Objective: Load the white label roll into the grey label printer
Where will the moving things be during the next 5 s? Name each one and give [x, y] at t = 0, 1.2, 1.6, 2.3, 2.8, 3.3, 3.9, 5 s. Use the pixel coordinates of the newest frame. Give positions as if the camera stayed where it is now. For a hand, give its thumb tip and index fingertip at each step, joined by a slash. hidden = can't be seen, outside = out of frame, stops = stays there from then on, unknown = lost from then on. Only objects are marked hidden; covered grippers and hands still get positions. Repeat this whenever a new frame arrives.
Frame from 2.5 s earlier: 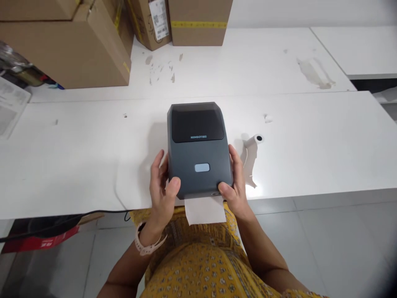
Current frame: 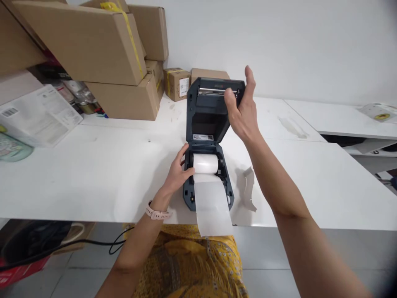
large white label roll: [205, 163] [251, 146] [239, 153] stops
small white paper roll with black core: [249, 172] [249, 172] [249, 172] [232, 166] [205, 171] stops
left hand: [196, 168]/[190, 145] [187, 170]/[190, 153] [187, 169]/[188, 153] [188, 169]/[190, 153] [188, 170]/[188, 153] [192, 168]/[188, 150] [197, 167]/[190, 147] [217, 236]/[226, 212]
right hand: [223, 98]/[244, 61] [245, 152]/[241, 128] [240, 156]/[239, 138] [236, 174]/[220, 160] [205, 174]/[198, 168] [208, 200]/[201, 186] [209, 206]/[199, 193] unknown

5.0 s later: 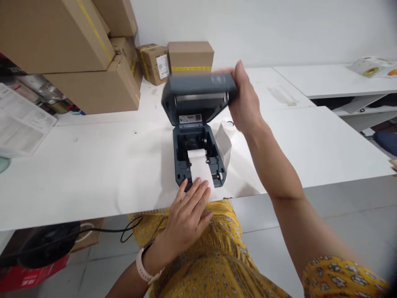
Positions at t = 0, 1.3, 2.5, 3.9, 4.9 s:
grey label printer with hinged lid: hidden [199, 152] [200, 148] [199, 143] [190, 124]
small white paper roll with black core: [197, 154] hidden hidden [195, 150] [238, 117]
left hand: [212, 210]/[218, 187] [199, 199]/[206, 217] [167, 171]/[170, 150] [181, 152]/[179, 128] [183, 150]/[173, 125]

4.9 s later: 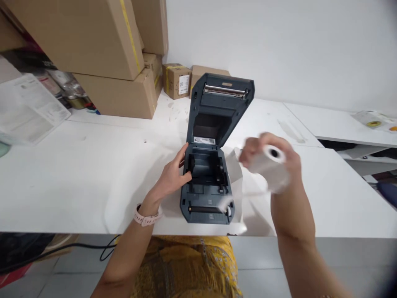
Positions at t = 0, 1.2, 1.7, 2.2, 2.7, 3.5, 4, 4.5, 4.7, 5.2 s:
grey label printer with hinged lid: [209, 151] [209, 151] [209, 151] [209, 151] [209, 151] [209, 151] [214, 148] [212, 179] stops
large white label roll: hidden [241, 155] [208, 162] [206, 167] stops
small white paper roll with black core: [270, 159] [264, 177] stops
left hand: [194, 171]/[188, 143] [193, 172]/[187, 142] [191, 173]/[189, 143] [190, 172]/[192, 145] [190, 173]/[193, 147] [199, 177]/[195, 147] [220, 251]/[227, 226] unknown
right hand: [279, 169]/[252, 157] [239, 162]/[239, 148] [207, 177]/[203, 159] [201, 180]/[193, 161] [195, 228]/[193, 196] [230, 206]/[228, 177] [292, 80]/[240, 88] [234, 206]/[224, 195] [232, 202]/[240, 176] [231, 204]/[234, 176]

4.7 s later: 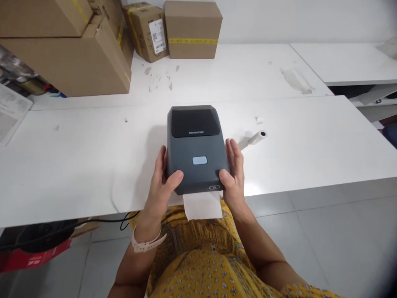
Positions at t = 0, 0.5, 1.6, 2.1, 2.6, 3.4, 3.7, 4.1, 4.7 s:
grey label printer with hinged lid: [197, 149] [196, 147] [194, 150] [196, 152] [194, 140] [191, 113] stops
large white label roll: [193, 139] [193, 139] [193, 139] [193, 139] [193, 139] [192, 139] [192, 139] [245, 115] [228, 128]
left hand: [182, 168]/[164, 142] [183, 174]/[170, 148] [156, 203]/[169, 209] [184, 192]/[164, 165] [146, 133]/[152, 115] [181, 147]/[169, 114] stops
right hand: [219, 170]/[228, 141] [219, 172]/[223, 143] [193, 188]/[191, 168] [220, 186]/[220, 155] [245, 122]/[244, 57] [183, 138]/[179, 121] [190, 151]/[177, 127] [238, 128]/[238, 95] [267, 129]/[266, 113]

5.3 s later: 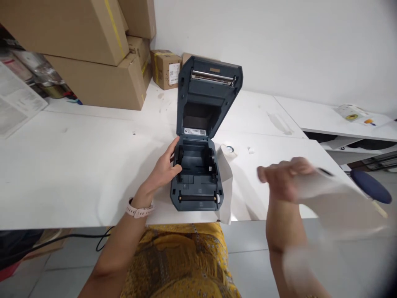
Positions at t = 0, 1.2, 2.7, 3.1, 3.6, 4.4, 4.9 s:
grey label printer with hinged lid: [200, 137] [200, 137] [200, 137] [200, 135] [199, 169] stops
left hand: [186, 165]/[180, 136] [186, 166]/[182, 139] [195, 175]/[182, 144] [194, 204]/[175, 165] [176, 201]/[165, 168] [172, 219]/[173, 223] [205, 215]/[200, 241]

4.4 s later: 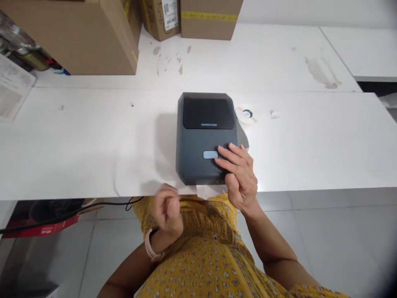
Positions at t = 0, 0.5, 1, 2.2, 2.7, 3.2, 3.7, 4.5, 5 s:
grey label printer with hinged lid: [207, 138] [207, 138] [207, 138] [208, 100] [204, 104] stops
large white label roll: [246, 117] [246, 117] [246, 117] [246, 117] [246, 117] [246, 117] [246, 117] [246, 115] [194, 132]
small white paper roll with black core: [204, 140] [204, 140] [204, 140] [204, 140] [204, 135] [213, 142] [271, 130] [262, 132] [262, 132]
left hand: [178, 193]/[180, 196] [214, 189]/[209, 212] unknown
right hand: [228, 173]/[212, 159] [228, 173]/[212, 162] [205, 170]/[205, 159] unknown

